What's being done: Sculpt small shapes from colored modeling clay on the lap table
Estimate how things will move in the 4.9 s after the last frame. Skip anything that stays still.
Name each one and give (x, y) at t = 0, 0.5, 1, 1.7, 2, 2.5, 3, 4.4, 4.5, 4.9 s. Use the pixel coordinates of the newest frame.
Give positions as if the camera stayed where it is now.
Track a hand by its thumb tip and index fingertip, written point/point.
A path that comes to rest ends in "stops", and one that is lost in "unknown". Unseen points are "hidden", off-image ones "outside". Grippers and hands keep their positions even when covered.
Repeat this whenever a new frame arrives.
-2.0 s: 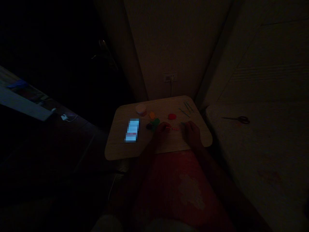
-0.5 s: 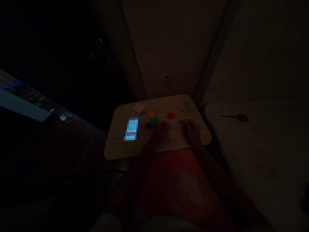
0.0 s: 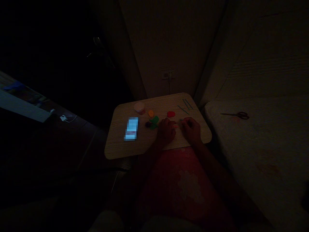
right hand: (182, 122)/(182, 123) (179, 124)/(178, 122) (178, 124)/(176, 122) (176, 126)/(176, 125) (174, 127)/(175, 126) (175, 126)/(175, 127) (176, 126)/(175, 125) (174, 129)/(175, 130) (174, 129)/(175, 130) (172, 131)/(173, 128)

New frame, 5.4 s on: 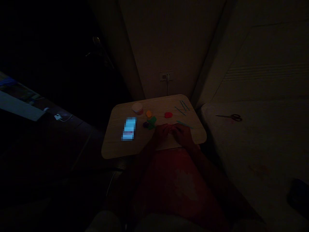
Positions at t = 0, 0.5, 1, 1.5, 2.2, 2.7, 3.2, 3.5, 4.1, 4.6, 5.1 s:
left hand: (170, 127)/(171, 132) (175, 135)/(173, 139) (175, 135)/(175, 136) (176, 132)/(174, 136) (173, 130)/(174, 132) stops
right hand: (172, 128)/(170, 131) (180, 122)/(178, 124) (177, 123)/(177, 124) (177, 124)/(178, 125) (178, 124)/(176, 125) (177, 125)/(175, 127) (177, 126)/(175, 127) (180, 123)/(177, 123) (179, 123)/(179, 124) (178, 125)/(182, 128) (179, 124)/(176, 124)

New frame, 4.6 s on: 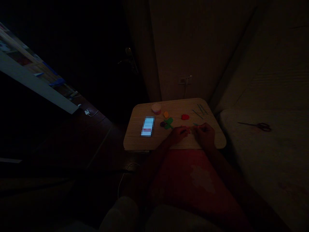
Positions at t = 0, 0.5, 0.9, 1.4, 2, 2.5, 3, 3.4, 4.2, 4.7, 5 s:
right hand: (195, 126)/(198, 130) (196, 126)/(192, 125) (194, 125)/(192, 129) (196, 124)/(193, 122) (194, 124)/(193, 125) (194, 125)/(196, 130) unknown

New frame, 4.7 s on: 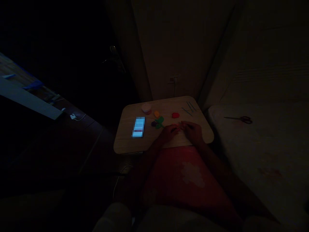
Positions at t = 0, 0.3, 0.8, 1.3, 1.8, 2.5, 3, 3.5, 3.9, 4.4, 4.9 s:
right hand: (184, 125)/(181, 123) (184, 124)/(183, 128) (186, 123)/(182, 121) (184, 123)/(184, 126) (187, 122)/(186, 129) (183, 123)/(181, 124) (182, 126)/(187, 129) (186, 123)/(182, 122) (186, 122)/(184, 119) (184, 125)/(187, 128) (186, 122)/(183, 123)

